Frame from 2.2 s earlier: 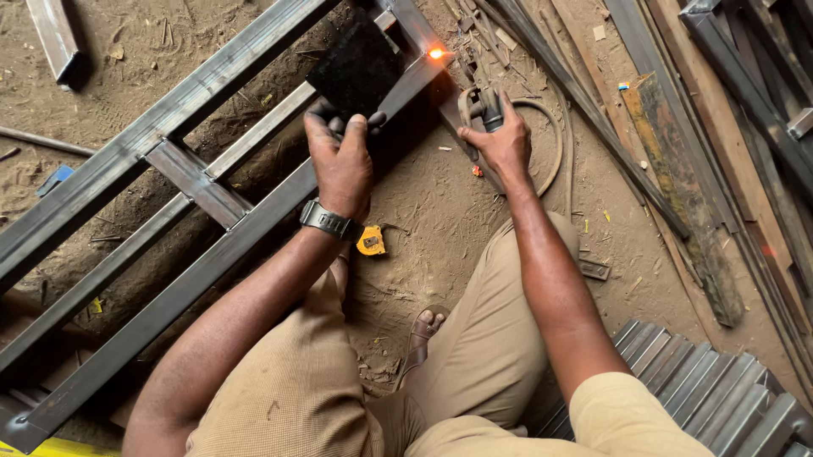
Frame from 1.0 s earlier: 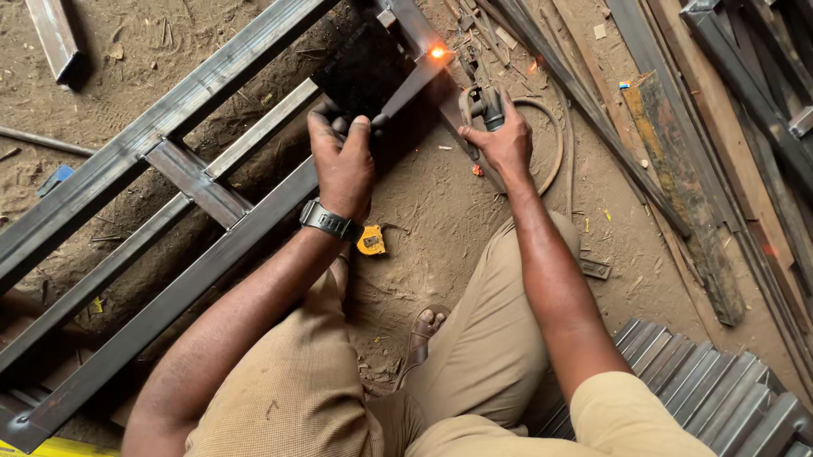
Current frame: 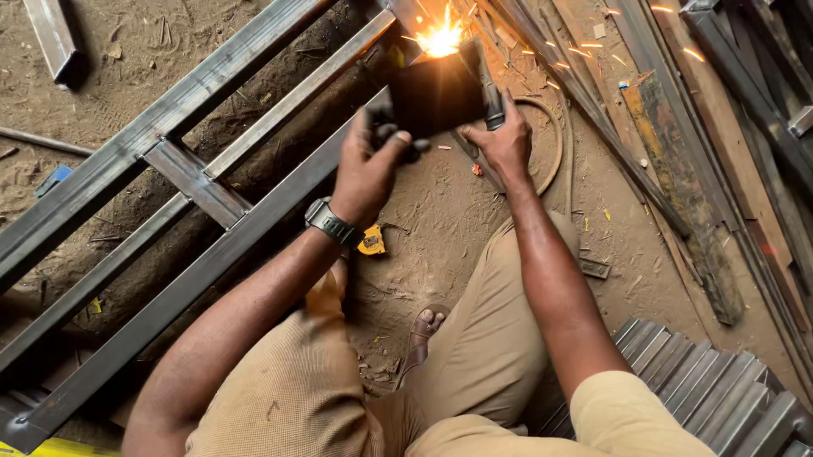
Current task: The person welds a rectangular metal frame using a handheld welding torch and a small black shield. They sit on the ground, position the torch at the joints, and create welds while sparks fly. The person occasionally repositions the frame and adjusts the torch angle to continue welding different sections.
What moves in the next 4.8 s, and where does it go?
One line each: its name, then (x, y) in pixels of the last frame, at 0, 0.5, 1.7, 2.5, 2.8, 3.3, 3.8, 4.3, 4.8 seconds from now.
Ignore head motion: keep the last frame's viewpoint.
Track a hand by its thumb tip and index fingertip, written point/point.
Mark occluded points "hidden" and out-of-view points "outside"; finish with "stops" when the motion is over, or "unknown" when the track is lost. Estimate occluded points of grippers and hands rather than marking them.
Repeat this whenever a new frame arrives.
black welding shield glass: (436, 93) (365, 76) (386, 74) (399, 81) (362, 75) (454, 107) (411, 83) (393, 78) (463, 115)
left hand: (405, 135)/(399, 117) (369, 120)/(353, 103) (378, 123)/(365, 101) (384, 128)/(371, 107) (364, 123)/(348, 110) (418, 145)/(416, 122) (392, 130)/(380, 109) (379, 127)/(364, 105) (423, 149)/(425, 126)
right hand: (462, 127)/(510, 85) (462, 134)/(503, 93) (461, 131)/(506, 95) (463, 131)/(508, 91) (464, 132)/(507, 96) (461, 131)/(512, 94) (467, 129)/(499, 105) (463, 133)/(507, 97) (475, 114)/(491, 99)

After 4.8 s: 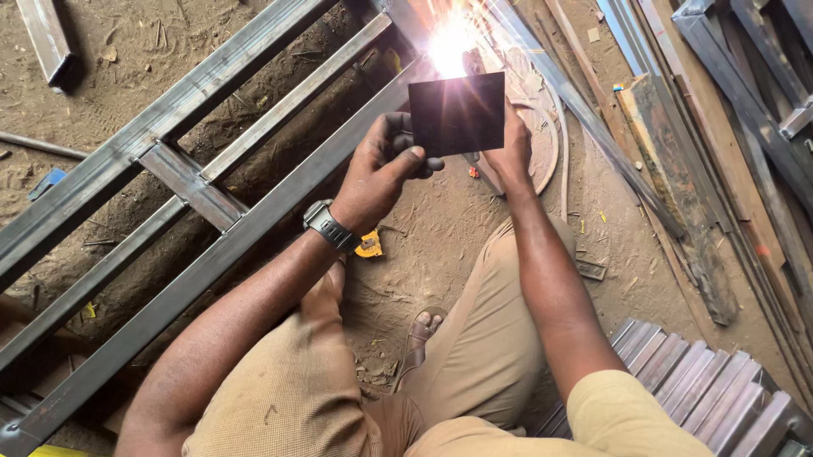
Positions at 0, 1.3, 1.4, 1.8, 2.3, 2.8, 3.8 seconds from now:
black welding shield glass: (457, 114) (453, 110) (455, 110) (417, 87) (347, 68) (349, 65) (441, 100)
left hand: (418, 150)/(419, 126) (414, 146)/(414, 118) (414, 150)/(415, 118) (389, 134)/(379, 107) (349, 121)/(332, 107) (350, 124)/(333, 112) (406, 138)/(403, 113)
right hand: (472, 111)/(487, 96) (469, 114)/(487, 96) (470, 113)/(490, 94) (462, 125)/(502, 87) (458, 130)/(502, 90) (452, 131)/(500, 90) (458, 119)/(477, 84)

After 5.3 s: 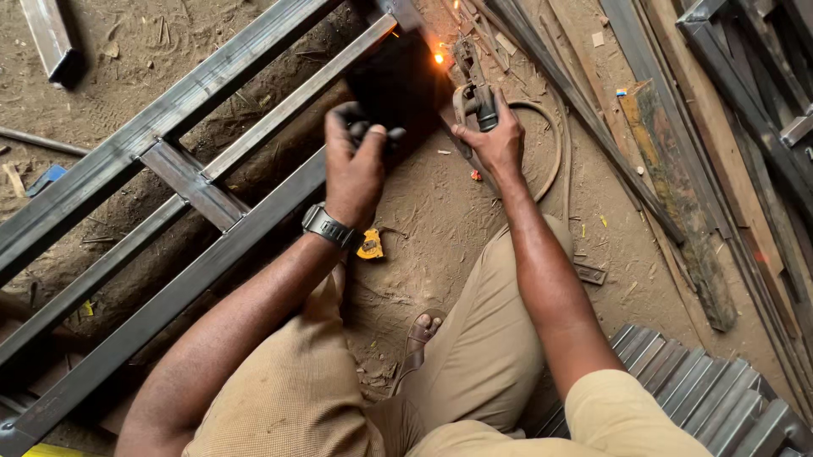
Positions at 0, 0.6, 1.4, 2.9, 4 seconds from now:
black welding shield glass: (389, 74) (358, 72) (443, 109) (302, 30) (413, 81)
welding torch (electrode holder): (478, 93) (477, 102) hidden (442, 59) hidden
left hand: (378, 129)/(367, 110) (359, 121)/(344, 109) (407, 145)/(405, 121) (304, 87)/(282, 68) (378, 124)/(371, 94)
right hand: (453, 126)/(501, 83) (452, 132)/(499, 90) (447, 127)/(491, 82) (418, 91)/(456, 57) (431, 83)/(445, 79)

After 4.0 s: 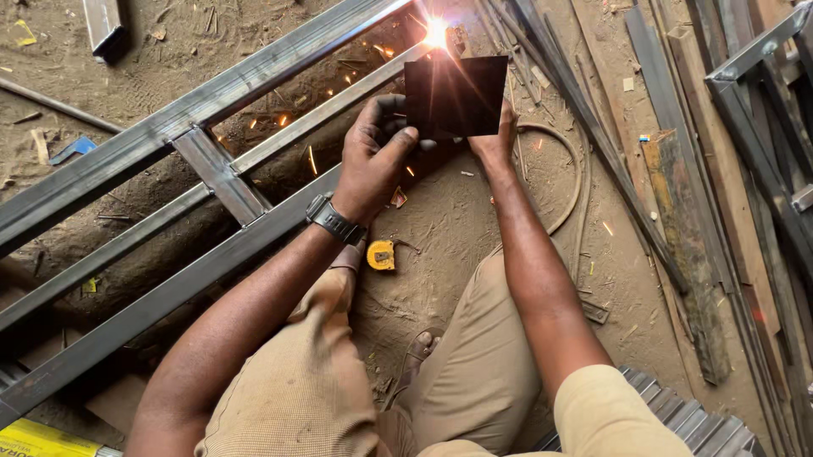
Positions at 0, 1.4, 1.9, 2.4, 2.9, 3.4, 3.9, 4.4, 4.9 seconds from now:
black welding shield glass: (455, 96) (386, 57) (369, 47) (458, 102) (455, 102) (443, 94) (350, 49) (463, 100) (456, 100)
left hand: (414, 133)/(412, 104) (368, 104)/(353, 80) (356, 103)/(338, 80) (414, 138)/(413, 110) (416, 137)/(414, 109) (408, 133)/(405, 106) (348, 102)/(329, 83) (419, 134)/(418, 108) (415, 131)/(414, 108)
right hand: (460, 103)/(473, 101) (451, 109)/(494, 77) (450, 109)/(489, 81) (462, 112)/(494, 96) (467, 108)/(479, 101) (456, 105)/(491, 80) (449, 108)/(490, 81) (462, 107)/(479, 100) (468, 114)/(481, 115)

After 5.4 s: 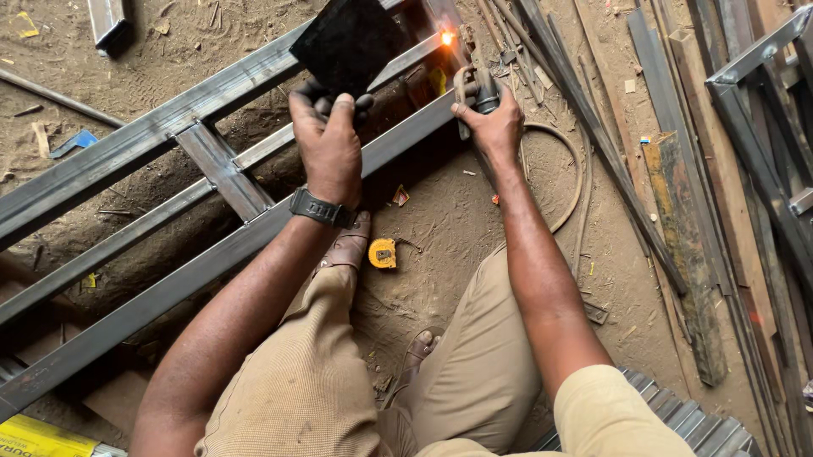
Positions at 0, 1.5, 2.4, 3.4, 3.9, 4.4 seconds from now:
black welding shield glass: (348, 43) (296, 60) (336, 86) (175, 398) (219, 435) (239, 419)
welding torch (electrode holder): (481, 84) (588, 126) (602, 138) (557, 139) (526, 140) (495, 162)
left hand: (345, 96)/(328, 80) (279, 101)/(263, 83) (311, 115)/(298, 96) (126, 400)/(136, 390) (212, 419)/(202, 425) (212, 407)/(208, 409)
right hand: (453, 109)/(485, 84) (579, 160)/(603, 136) (590, 172)/(627, 156) (574, 213)/(590, 181) (509, 182)/(546, 145) (493, 205)/(512, 165)

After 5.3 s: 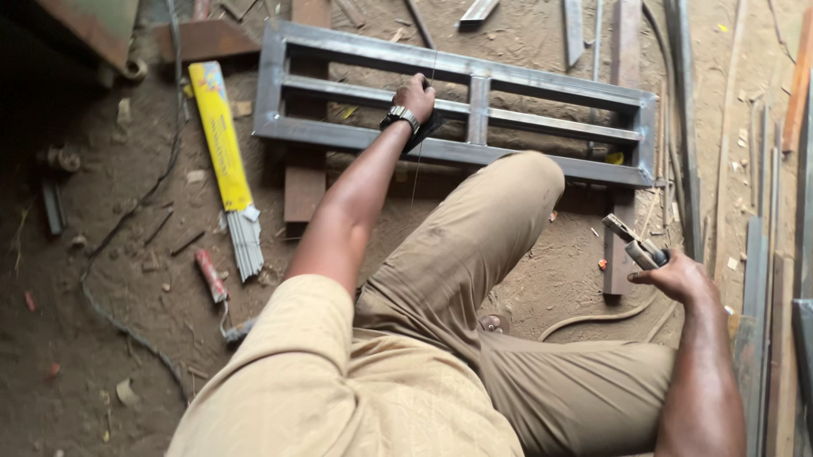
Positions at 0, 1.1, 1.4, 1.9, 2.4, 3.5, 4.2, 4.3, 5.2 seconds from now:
black welding shield glass: (423, 127) (249, 277) (252, 279) (257, 329) (260, 399) (484, 181) (487, 179) (486, 180) (493, 135)
welding torch (electrode holder): (638, 245) (619, 215) (628, 222) (631, 225) (642, 220) (664, 215) (660, 213) (658, 214) (676, 228)
grey welding rod: hidden hidden hidden (251, 283) (228, 279) (594, 156) (562, 150) (561, 151) (605, 123)
thin pale stick: (423, 133) (307, 245) stops
left hand: (434, 88)/(429, 85) (245, 249)/(230, 251) (239, 248)/(231, 247) (272, 303)/(255, 307) (291, 356)/(296, 351) (549, 154)/(527, 153) (550, 151)/(526, 146) (550, 152)/(527, 147) (553, 101)/(521, 93)
right hand: (632, 280)/(662, 260) (602, 240)/(628, 240) (607, 247)/(633, 245) (622, 254)/(655, 232) (632, 250)/(660, 232) (648, 238)/(658, 236) (645, 241)/(654, 240) (644, 240)/(654, 240) (663, 262)/(657, 232)

